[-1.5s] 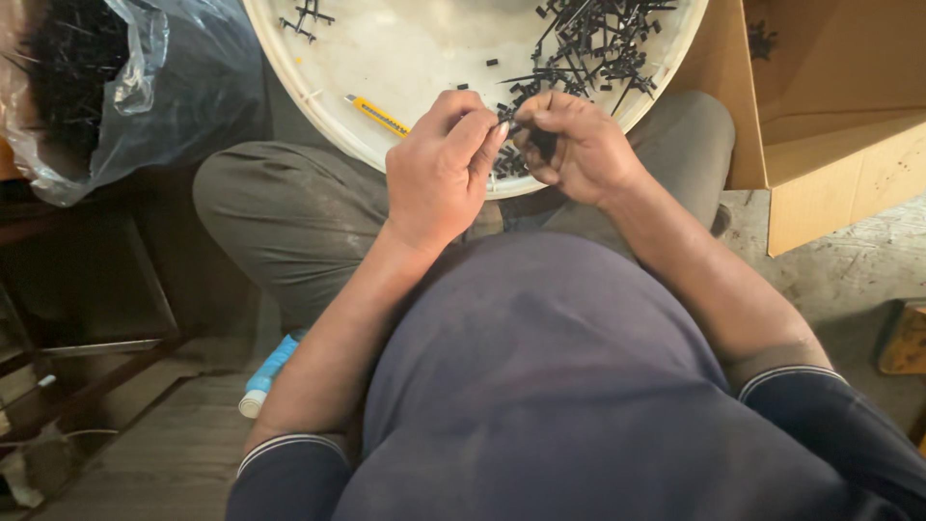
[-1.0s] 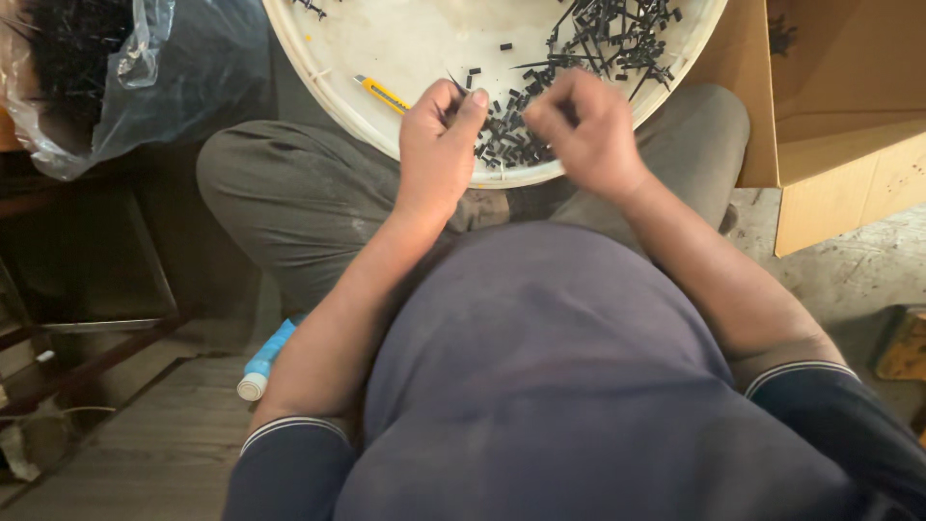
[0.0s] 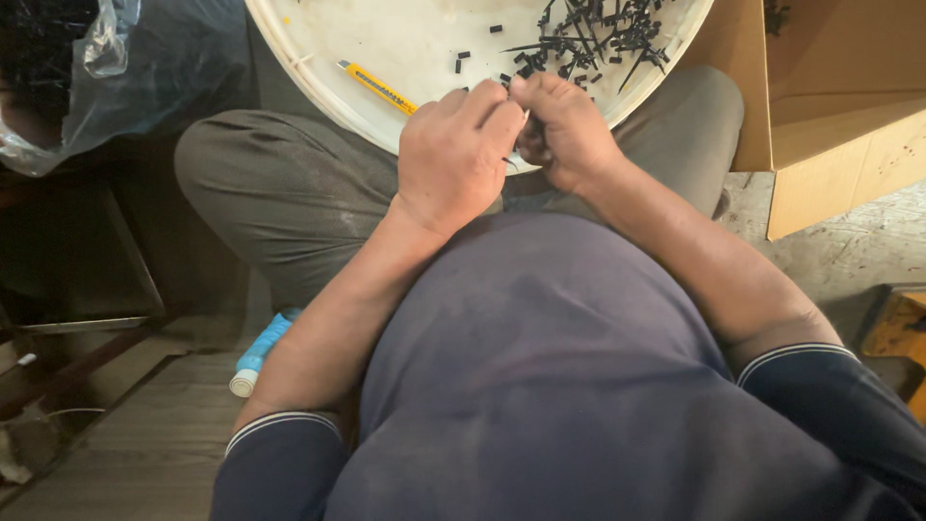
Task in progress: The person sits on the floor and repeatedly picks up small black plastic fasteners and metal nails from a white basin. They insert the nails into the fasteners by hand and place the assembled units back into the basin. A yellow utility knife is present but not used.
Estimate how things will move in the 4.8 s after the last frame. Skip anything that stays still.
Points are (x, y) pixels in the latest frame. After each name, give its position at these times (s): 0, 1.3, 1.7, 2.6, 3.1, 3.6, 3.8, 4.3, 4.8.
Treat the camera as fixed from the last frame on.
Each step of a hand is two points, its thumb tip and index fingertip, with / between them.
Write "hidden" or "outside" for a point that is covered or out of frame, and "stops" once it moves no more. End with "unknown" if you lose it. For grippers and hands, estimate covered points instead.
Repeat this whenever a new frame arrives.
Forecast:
bunch of nails with black plastic fasteners: hidden (424, 96) (449, 97) (518, 98) (528, 145) (501, 113) (457, 88) (474, 99) (532, 144)
left hand: (505, 124)/(508, 118) (431, 79)/(436, 91) (467, 85)/(441, 109) (518, 87)/(509, 89) (546, 100)/(542, 83) (519, 89)/(507, 90) (486, 68)/(479, 103) (507, 78)/(484, 97) (538, 111)/(519, 117)
right hand: (520, 81)/(530, 105) (494, 153)/(505, 138) (504, 147)/(515, 136) (531, 112)/(537, 94) (558, 55)/(565, 85) (524, 106)/(532, 113) (520, 118)/(539, 114) (548, 93)/(537, 85) (543, 58)/(546, 87)

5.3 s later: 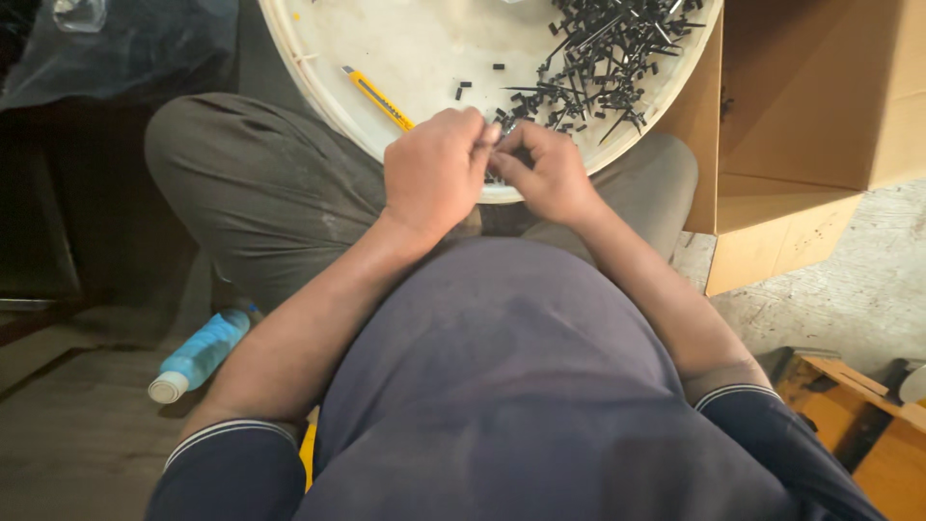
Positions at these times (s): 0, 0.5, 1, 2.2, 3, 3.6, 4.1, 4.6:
bunch of nails with black plastic fasteners: (493, 142) (440, 109) hidden (437, 129) (505, 144) (470, 107) (440, 116) (470, 133)
single dark metal nail: (521, 88) (521, 88) (521, 88) (554, 101) hidden hidden hidden hidden
left hand: (492, 128)/(472, 140) (469, 90)/(452, 120) (456, 95)/(453, 114) (477, 112)/(486, 106) (530, 120)/(524, 113) (499, 97)/(490, 117) (467, 86)/(462, 117) (507, 111)/(497, 113)
right hand: (497, 159)/(505, 157) (550, 114)/(542, 125) (499, 154)/(515, 154) (578, 87)/(581, 82) (559, 98)/(549, 105) (521, 129)/(533, 128) (540, 112)/(550, 112) (510, 138)/(514, 116)

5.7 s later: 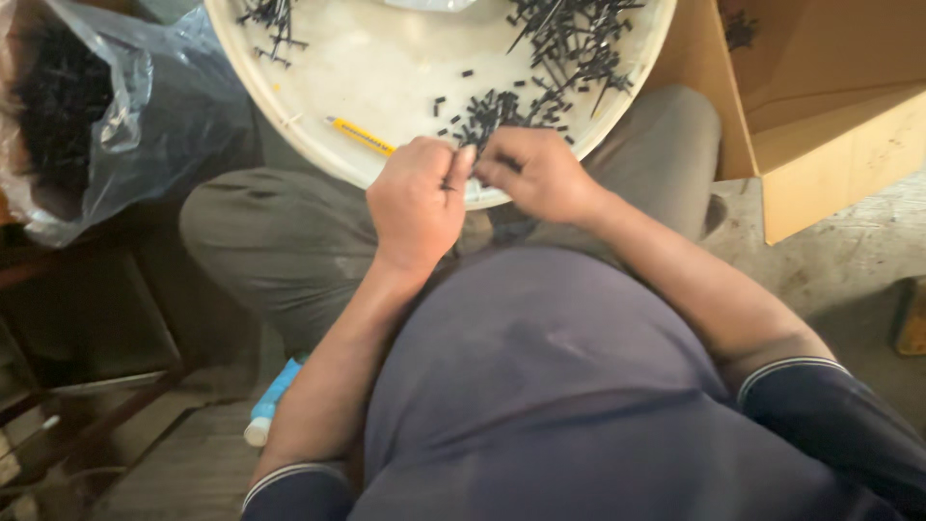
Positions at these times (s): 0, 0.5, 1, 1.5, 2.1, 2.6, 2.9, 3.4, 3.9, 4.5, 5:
bunch of nails with black plastic fasteners: (451, 182) (420, 177) (416, 177) (461, 170) (429, 173) (465, 176) (455, 168) (468, 167) (425, 165) (443, 174) (466, 176)
left hand: (463, 154)/(449, 168) (405, 150)/(412, 152) (433, 149)/(448, 141) (475, 166)/(469, 145) (450, 152)/(451, 149) (475, 164)/(462, 164) (464, 157)/(453, 156) (469, 159)/(458, 158) (444, 141)/(453, 167) (468, 152)/(454, 163) (479, 161)/(466, 163)
right hand: (482, 172)/(493, 172) (553, 103)/(544, 88) (527, 130)/(520, 106) (480, 147)/(485, 139) (497, 153)/(491, 128) (505, 112)/(512, 127) (520, 132)/(509, 139) (496, 143)/(493, 161) (501, 138)/(512, 138) (488, 160)/(493, 156) (514, 118)/(515, 140)

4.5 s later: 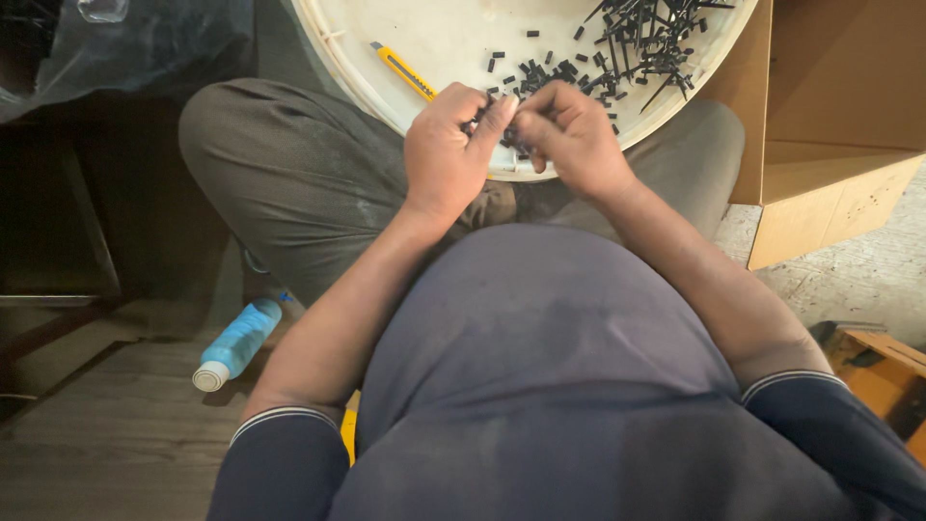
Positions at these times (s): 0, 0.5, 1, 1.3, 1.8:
bunch of nails with black plastic fasteners: (477, 123) (508, 129) (484, 117) (444, 108) hidden
left hand: (512, 103)/(490, 113) (526, 115)/(511, 115) (501, 99)/(485, 116) (430, 63)/(437, 76) outside
right hand: (522, 120)/(526, 118) (554, 82)/(549, 106) (506, 134)/(522, 134) (541, 111)/(554, 106) (588, 93)/(586, 83)

